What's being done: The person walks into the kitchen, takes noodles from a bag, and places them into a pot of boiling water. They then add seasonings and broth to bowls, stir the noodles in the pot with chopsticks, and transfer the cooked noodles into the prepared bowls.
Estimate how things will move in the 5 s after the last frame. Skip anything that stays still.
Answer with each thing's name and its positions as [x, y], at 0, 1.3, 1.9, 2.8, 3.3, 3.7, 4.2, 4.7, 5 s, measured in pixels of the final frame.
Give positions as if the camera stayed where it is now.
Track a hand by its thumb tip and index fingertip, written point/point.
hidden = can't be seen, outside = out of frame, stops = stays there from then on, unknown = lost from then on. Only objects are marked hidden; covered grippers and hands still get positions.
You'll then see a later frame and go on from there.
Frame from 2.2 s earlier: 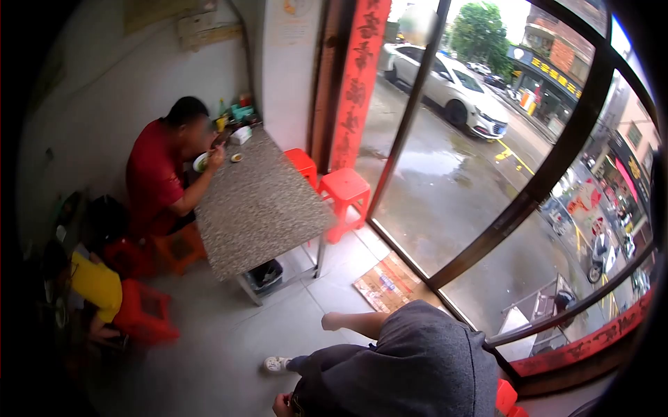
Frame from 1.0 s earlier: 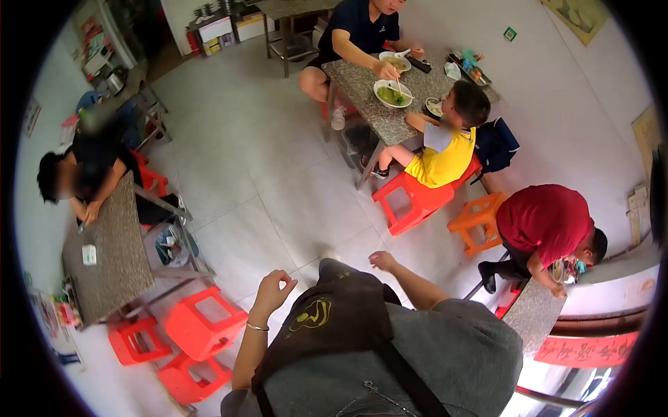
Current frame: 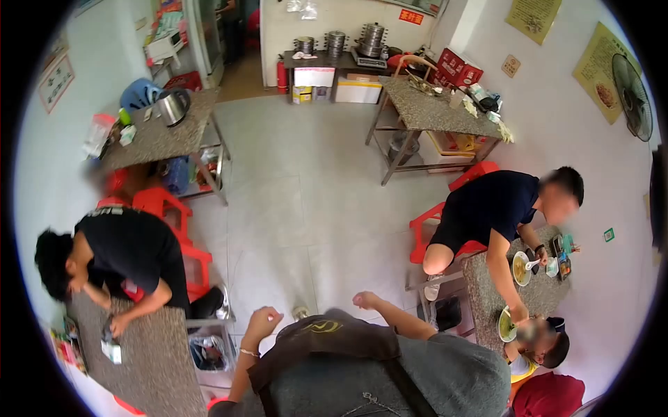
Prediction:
left hand: [283, 317]/[277, 319] [249, 55]/[247, 56] [229, 44]/[227, 47] [211, 30]/[211, 32] [213, 33]/[212, 34] [241, 16]/[241, 17] [269, 11]/[269, 12] [287, 11]/[288, 12] [295, 8]/[296, 10]
right hand: [355, 301]/[355, 301] [306, 103]/[306, 104] [251, 42]/[251, 43] [243, 33]/[243, 35] [245, 28]/[245, 29] [252, 17]/[252, 17] [272, 8]/[273, 10] [281, 6]/[282, 8] [295, 5]/[295, 7]

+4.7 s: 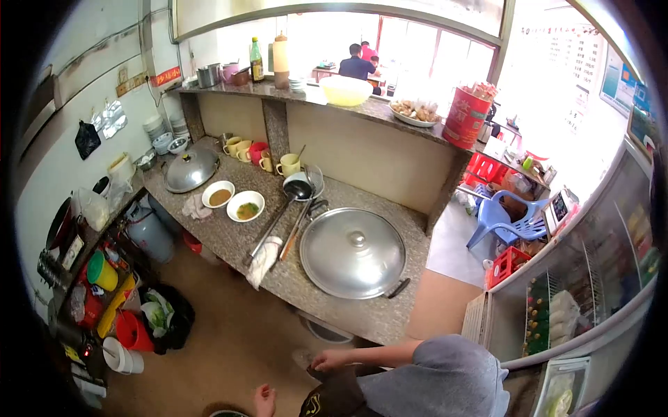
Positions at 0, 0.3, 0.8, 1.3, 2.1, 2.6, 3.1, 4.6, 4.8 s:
pair of long dark chopsticks: [299, 223] [299, 223] [299, 223] [299, 223] [294, 234] [292, 242] [289, 239] [269, 238] [339, 244]
left hand: [274, 388]/[268, 384] [242, 360]/[238, 358] [213, 295]/[213, 293] [226, 250]/[227, 250] [209, 253]/[211, 253] [215, 250]/[218, 251] [214, 256]/[217, 256] [255, 223]/[271, 233] [304, 251]/[316, 247]
right hand: [316, 369]/[313, 368] [256, 333]/[255, 331] [244, 286]/[245, 284] [255, 267]/[260, 265] [268, 260]/[274, 259] [262, 261]/[272, 260] [261, 264]/[271, 268] [270, 229]/[265, 227] [347, 276]/[336, 266]

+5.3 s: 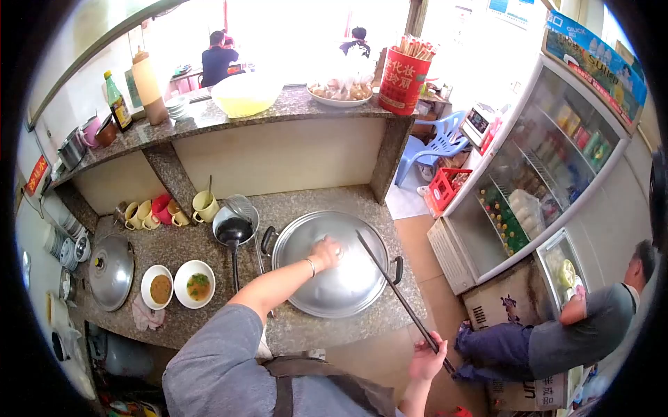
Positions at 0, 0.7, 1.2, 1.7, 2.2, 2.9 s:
large round steel pot lid: [330, 263] [219, 250] [154, 282] [160, 281] [162, 288] [163, 296]
pair of long dark chopsticks: [405, 303] [377, 310] [351, 289] [360, 286] [357, 283] [359, 293]
pale noodles: hidden [318, 293] [309, 282] [313, 264] [317, 262] [319, 267]
left hand: [338, 259]/[339, 249] [202, 241]/[202, 225] [139, 271]/[135, 256] [138, 273]/[134, 259] [142, 280]/[138, 265] [142, 289]/[138, 275]
right hand: [448, 343]/[435, 336] [379, 307]/[379, 307] [363, 289]/[358, 290] [369, 287]/[365, 286] [367, 282]/[363, 281] [366, 285]/[363, 287]

